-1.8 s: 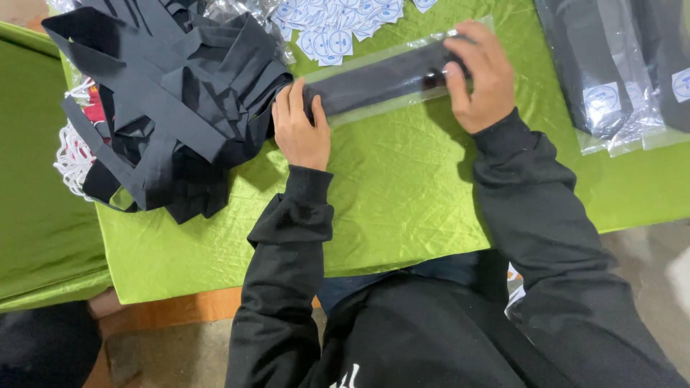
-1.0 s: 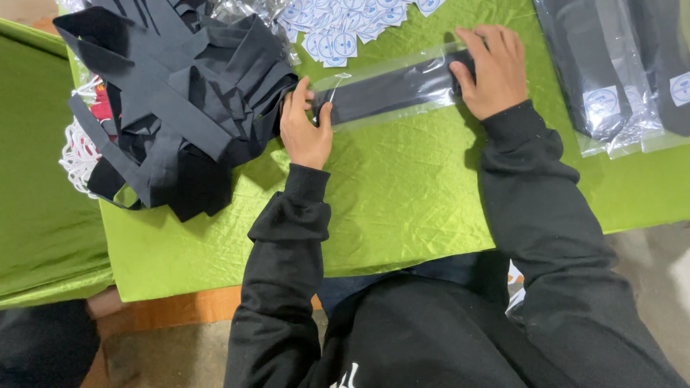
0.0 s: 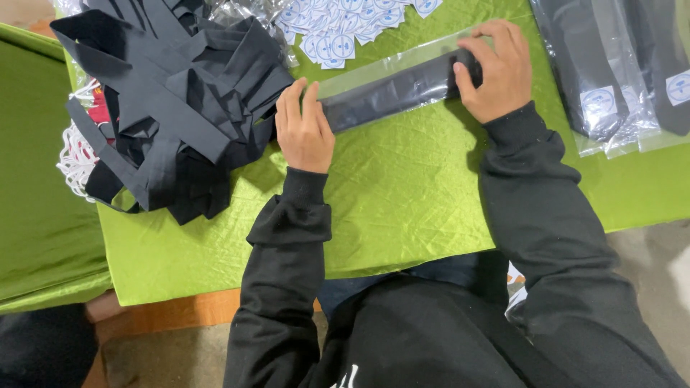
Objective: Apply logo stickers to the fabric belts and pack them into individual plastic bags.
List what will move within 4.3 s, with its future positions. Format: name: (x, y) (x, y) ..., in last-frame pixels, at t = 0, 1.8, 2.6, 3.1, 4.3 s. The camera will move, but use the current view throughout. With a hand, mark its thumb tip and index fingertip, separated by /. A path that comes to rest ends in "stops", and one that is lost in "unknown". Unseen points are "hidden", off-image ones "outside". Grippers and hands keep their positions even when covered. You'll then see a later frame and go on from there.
dark tie in clear plastic bag: (392, 89) (642, 29) (623, 17) (620, 21) (612, 23)
left hand: (313, 102)/(316, 86) (315, 86)/(323, 80) (327, 85)/(331, 82) (328, 87)/(332, 84) (331, 90)/(334, 87)
right hand: (459, 63)/(465, 47) (625, 32)/(642, 0) (600, 32)/(635, 6) (591, 58)/(633, 18) (617, 78)/(647, 54)

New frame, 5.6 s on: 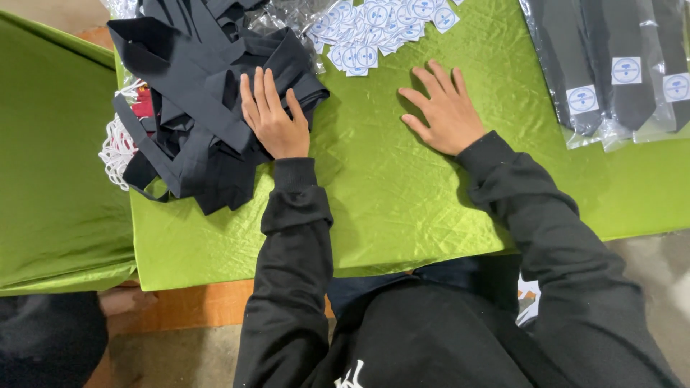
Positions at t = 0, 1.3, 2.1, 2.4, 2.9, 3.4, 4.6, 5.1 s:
long dark fabric tie: (203, 106) (197, 92) (277, 122) (247, 133) (285, 169) (277, 191) stops
left hand: (288, 88)/(271, 70) (245, 78)/(253, 103) (236, 124)/(241, 115) (197, 160)/(165, 121) (459, 151)/(457, 122) (392, 103)/(382, 111) (398, 105)/(398, 94) (411, 109)/(421, 114)
right hand: (404, 117)/(402, 90) (397, 107)/(390, 97) (501, 46)/(489, 27) (493, 42)/(461, 41) (443, 82)/(436, 79) (452, 81)/(447, 89) (446, 100)/(430, 80) (442, 86)/(432, 109)

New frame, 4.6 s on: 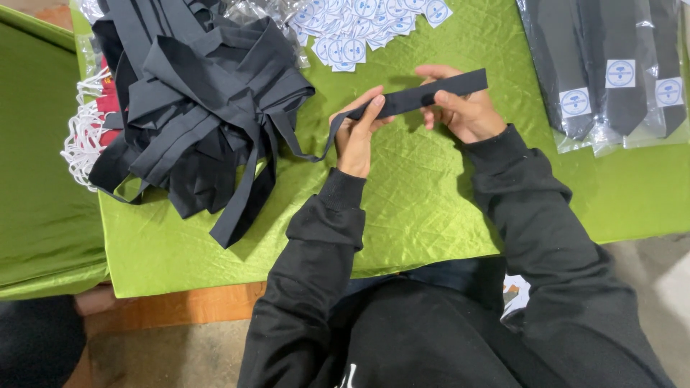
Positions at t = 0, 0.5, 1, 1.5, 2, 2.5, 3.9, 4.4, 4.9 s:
long dark fabric tie: (253, 194) (254, 193) (254, 193) (255, 193) (255, 193) (254, 194) (292, 194) (309, 178) (302, 144)
left hand: (384, 102)/(383, 89) (396, 106)/(407, 111) (371, 97)/(388, 102) (345, 96)/(361, 101) (356, 94)/(373, 98) (384, 101)/(396, 95) (393, 107)/(392, 88) (377, 101)/(381, 91) (326, 96)/(322, 96)
right hand: (432, 97)/(416, 75) (429, 83)/(418, 106) (449, 67)/(434, 94) (460, 56)/(445, 85) (443, 70)/(443, 86) (448, 66)/(432, 73) (422, 92)/(417, 108) (426, 86)/(419, 102) (430, 89)/(431, 105)

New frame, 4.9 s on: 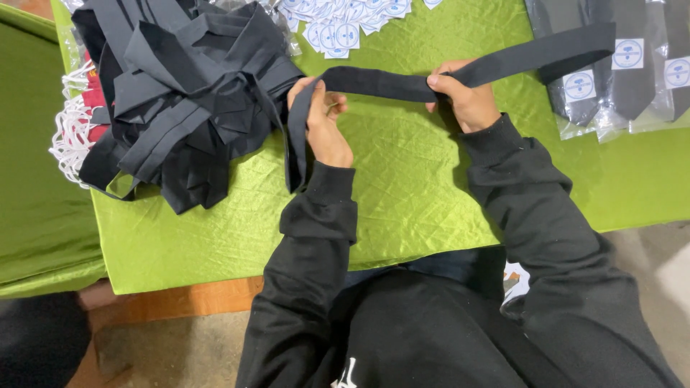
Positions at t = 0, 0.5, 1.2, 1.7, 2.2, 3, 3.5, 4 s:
long dark fabric tie: (296, 135) (315, 100) (328, 96) (312, 105) (364, 90) (390, 90) (399, 88) (416, 83)
left hand: (320, 85)/(316, 84) (272, 73)/(276, 75) (267, 85)/(305, 70) (360, 87)/(346, 63) (333, 82)/(346, 59) (374, 90)/(381, 72) (373, 88)/(378, 72) (380, 91)/(384, 77)
right hand: (428, 75)/(429, 92) (456, 59)/(469, 77) (449, 53)/(453, 15) (411, 85)/(399, 68) (400, 107)/(399, 58) (438, 61)/(408, 88) (437, 63)/(417, 102) (414, 83)/(406, 91)

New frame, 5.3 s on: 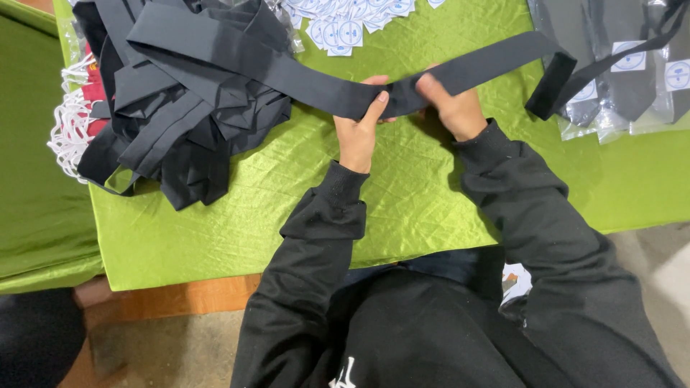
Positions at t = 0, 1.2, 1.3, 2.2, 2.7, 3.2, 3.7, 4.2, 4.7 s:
long dark fabric tie: (442, 82) (440, 79) (451, 89) (466, 79) (492, 68) (507, 70) (509, 69) (512, 53) (519, 61)
left hand: (385, 93)/(388, 81) (380, 93)/(381, 80) (387, 96)/(384, 80) (381, 92)/(376, 81) (380, 93)/(374, 66) (409, 103)/(396, 64) (409, 103)/(395, 64) (391, 93)/(379, 60) (366, 88)/(378, 83)
right hand: (420, 84)/(420, 90) (456, 62)/(443, 61) (411, 88)/(399, 88) (416, 79)/(407, 93) (441, 62)/(422, 78) (421, 78)/(420, 75) (418, 81)/(416, 90) (421, 81)/(410, 74) (445, 59)/(427, 72)

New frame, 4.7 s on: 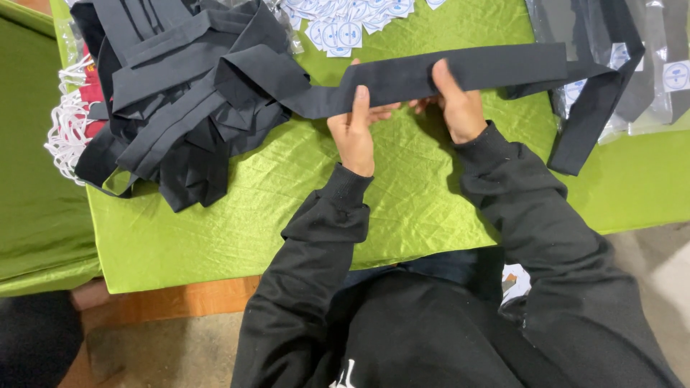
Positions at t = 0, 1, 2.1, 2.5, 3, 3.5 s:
long dark fabric tie: (517, 65) (483, 47) (512, 73) (522, 65) (526, 75) (526, 71)
left hand: (366, 90)/(378, 85) (386, 95)/(364, 68) (394, 95)/(409, 90) (385, 96)/(391, 91) (390, 96)/(400, 92) (395, 100)/(407, 115)
right hand: (445, 62)/(427, 75) (423, 82)/(423, 74) (431, 78)/(432, 63) (447, 63)/(428, 66) (414, 88)/(418, 97) (412, 92)/(412, 83)

